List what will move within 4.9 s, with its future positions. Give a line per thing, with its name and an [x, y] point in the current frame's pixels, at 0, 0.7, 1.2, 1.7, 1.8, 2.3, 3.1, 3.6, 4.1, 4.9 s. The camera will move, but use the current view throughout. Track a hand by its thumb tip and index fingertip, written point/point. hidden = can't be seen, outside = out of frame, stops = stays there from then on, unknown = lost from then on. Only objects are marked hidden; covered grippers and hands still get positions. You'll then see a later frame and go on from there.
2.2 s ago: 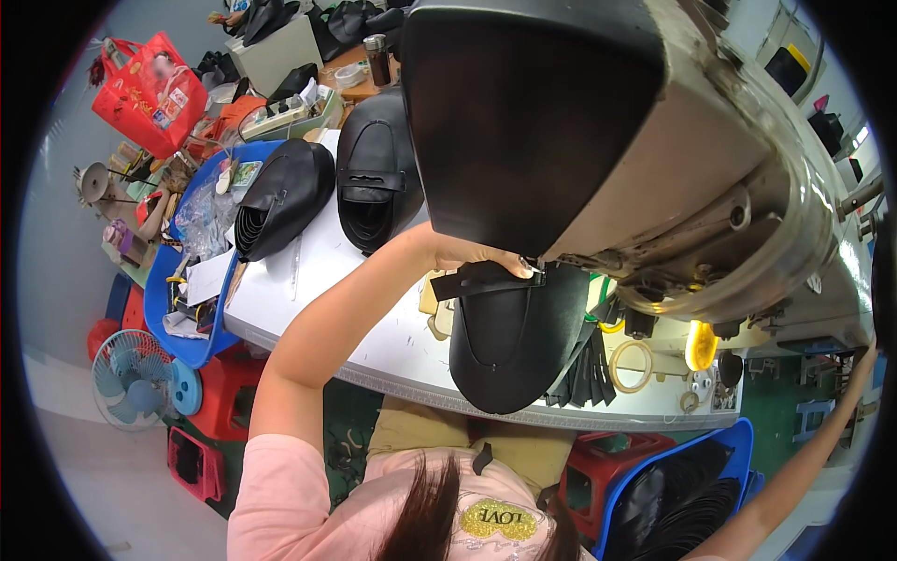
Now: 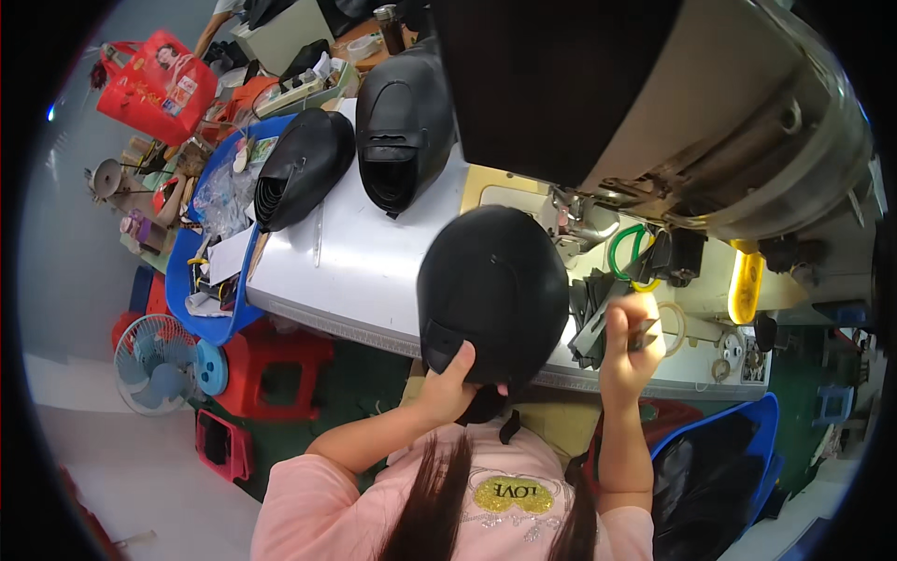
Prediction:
black leather shoe upper: [493, 297] [495, 283] [495, 282] [521, 290] [526, 294] [528, 290] [569, 273] stops
small thread snips: [641, 334] [573, 352] [573, 341] hidden hidden hidden [638, 258] hidden hidden hidden
left hand: [467, 339]/[499, 339] [469, 318]/[502, 318] [465, 319]/[502, 317] [474, 317]/[510, 317] [488, 343]/[514, 338] [512, 341]/[521, 334] [549, 233]/[559, 226] [549, 229]/[552, 220] [550, 214]/[550, 210] [551, 211]/[552, 208]
right hand: [602, 317]/[610, 303] [538, 343]/[542, 352] [537, 339]/[560, 319] [534, 346]/[537, 302] [534, 344]/[536, 305] [537, 329]/[532, 302] [604, 255]/[618, 281] [612, 263]/[613, 273] unknown

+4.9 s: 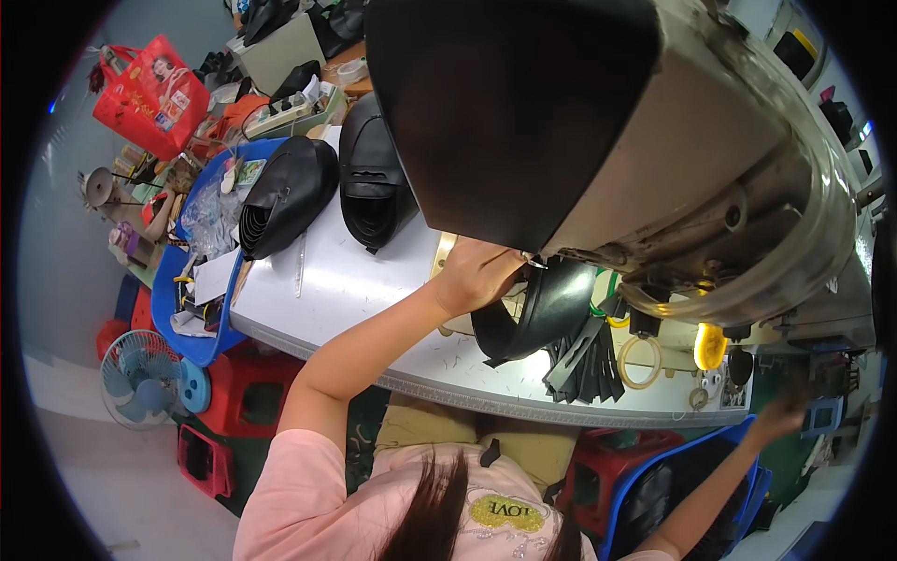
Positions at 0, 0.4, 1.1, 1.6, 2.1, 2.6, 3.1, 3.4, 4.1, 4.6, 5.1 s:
black leather shoe upper: [544, 309] [541, 312] [537, 315] [538, 312] [398, 380] [291, 354] [302, 178] [315, 180] [350, 135] [372, 157] [373, 155]
small thread snips: hidden hidden hidden [836, 397] [522, 347] [540, 342] [579, 342] [575, 351] [589, 364] [612, 370] [562, 378]
nested stack of black shoe uppers: [374, 180] [374, 180] [374, 180] [374, 180] [374, 180] [374, 180] [374, 180] [360, 185] [376, 144] [376, 180] [373, 197]
left hand: [525, 254]/[525, 251] [526, 269]/[528, 264] [527, 277]/[531, 267] [523, 261]/[528, 256] [432, 326]/[437, 315] [369, 275]/[367, 265] [364, 247]/[345, 212] [385, 266]/[362, 233] [408, 211]/[380, 175] [397, 218]/[375, 188] [254, 204]/[254, 217]
right hand: [793, 382]/[798, 369] [743, 382]/[740, 366] [871, 348]/[869, 347] [842, 388]/[841, 377] [513, 354]/[533, 335] [519, 334]/[539, 332] [570, 345]/[583, 342] [573, 347]/[579, 346] [585, 362]/[591, 358] [600, 362]/[605, 363] [573, 378]/[560, 361]

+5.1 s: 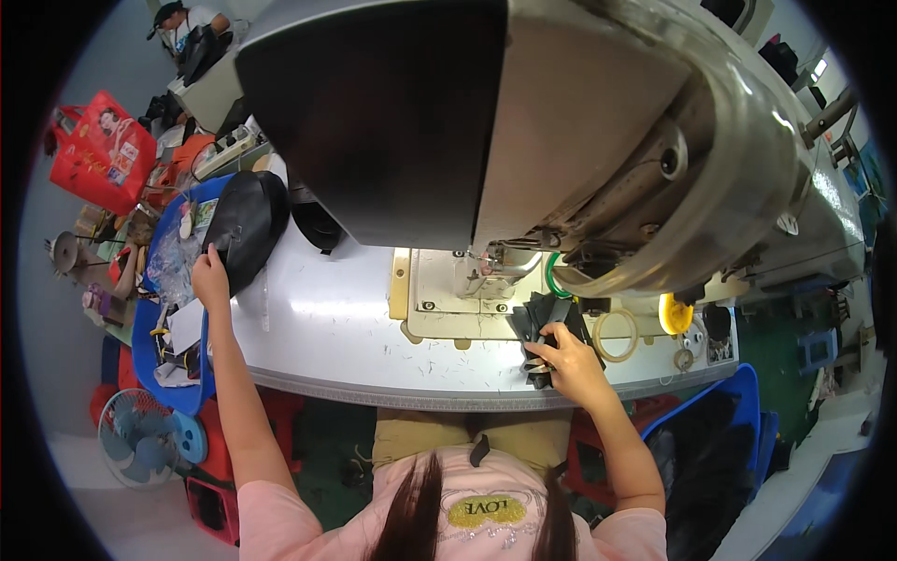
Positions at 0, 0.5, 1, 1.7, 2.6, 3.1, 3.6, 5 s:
black leather shoe upper: [247, 227] [211, 240] [436, 323] [468, 339] [473, 336] [456, 319] [478, 330] [476, 309]
slotted leather strap: [544, 344] [556, 350] [502, 414] [465, 421] [455, 363] [441, 339] [441, 290] [429, 259]
small thread snips: [540, 365] [572, 340] [547, 399] [506, 390] [547, 335] [536, 306] [564, 303] hidden
left hand: [212, 245]/[214, 259] [207, 274]/[208, 268] [407, 349]/[413, 341] [466, 370]/[478, 374] [478, 360]/[471, 356] [455, 338]/[452, 320] [488, 260]/[494, 225] [481, 206]/[486, 182]
right hand: [551, 362]/[534, 348] [566, 337]/[566, 330] [517, 393]/[517, 390] [478, 387]/[481, 397] [497, 361]/[493, 337] [482, 333]/[481, 305] [527, 293]/[523, 288] [860, 273]/[861, 268]

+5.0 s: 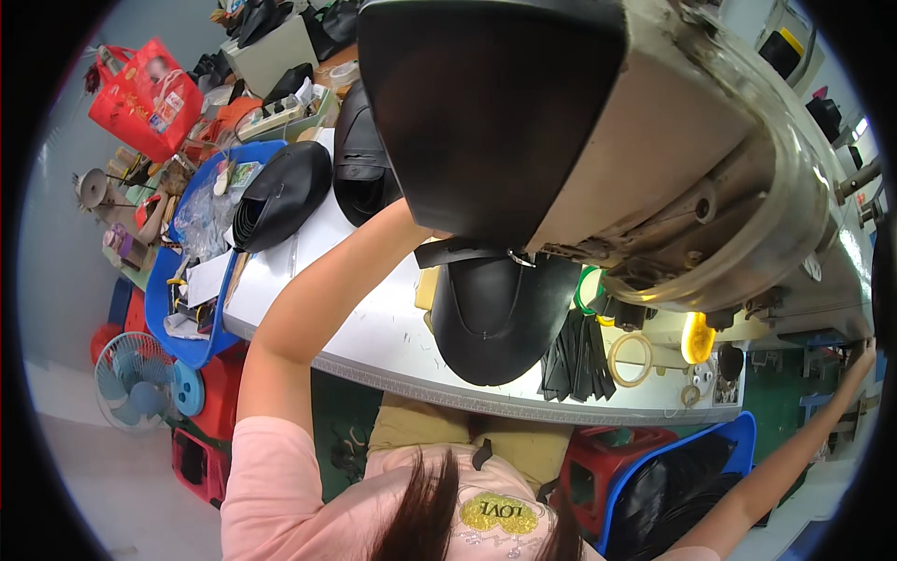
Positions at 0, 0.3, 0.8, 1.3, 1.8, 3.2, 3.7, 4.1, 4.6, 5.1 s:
black leather shoe upper: [500, 311] [504, 315] [501, 314] [497, 328] [501, 330] [446, 350] [488, 352] [468, 343] [470, 336] [473, 336]
slotted leather strap: [469, 254] [472, 256] [466, 256] [470, 270] [472, 273] hidden [447, 382] [454, 394] [462, 395] [452, 382]
small thread snips: hidden hidden hidden hidden hidden [477, 400] [591, 347] [537, 408] [541, 402] [537, 411]
left hand: [523, 212]/[531, 189] [524, 209]/[530, 186] [525, 212]/[532, 190] [521, 254]/[535, 232] [522, 266]/[536, 245] [448, 395]/[429, 387] [453, 398]/[466, 375] [457, 397]/[475, 402] [464, 388]/[481, 391] [455, 383]/[474, 379]
right hand: [869, 336]/[871, 332] [806, 339]/[812, 336] [781, 375]/[785, 364] [753, 372]/[755, 360] [861, 333]/[858, 333] [482, 404]/[489, 393] [557, 336]/[565, 348] [514, 395]/[522, 399] [510, 396]/[515, 408] [504, 400]/[512, 410]

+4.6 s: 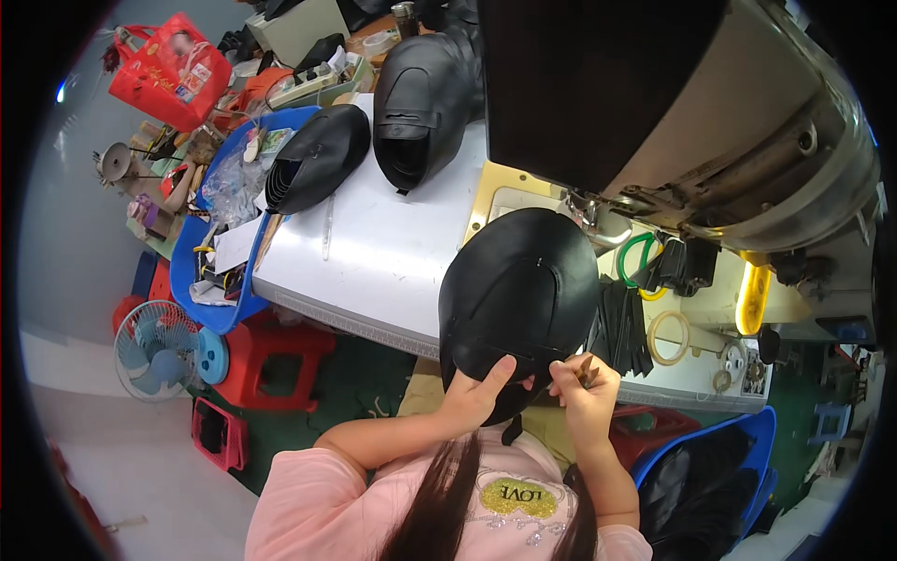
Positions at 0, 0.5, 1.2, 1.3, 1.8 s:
black leather shoe upper: [517, 300] [521, 300] [534, 301] [539, 300] [536, 309]
left hand: [509, 353]/[525, 359] [499, 348]/[518, 345] [500, 342]/[515, 325] [500, 345]/[516, 336] [521, 359]/[532, 353]
right hand: [554, 365]/[558, 378] [548, 368]/[555, 380] [550, 370]/[546, 326] [549, 365]/[548, 320] [546, 353]/[541, 320]

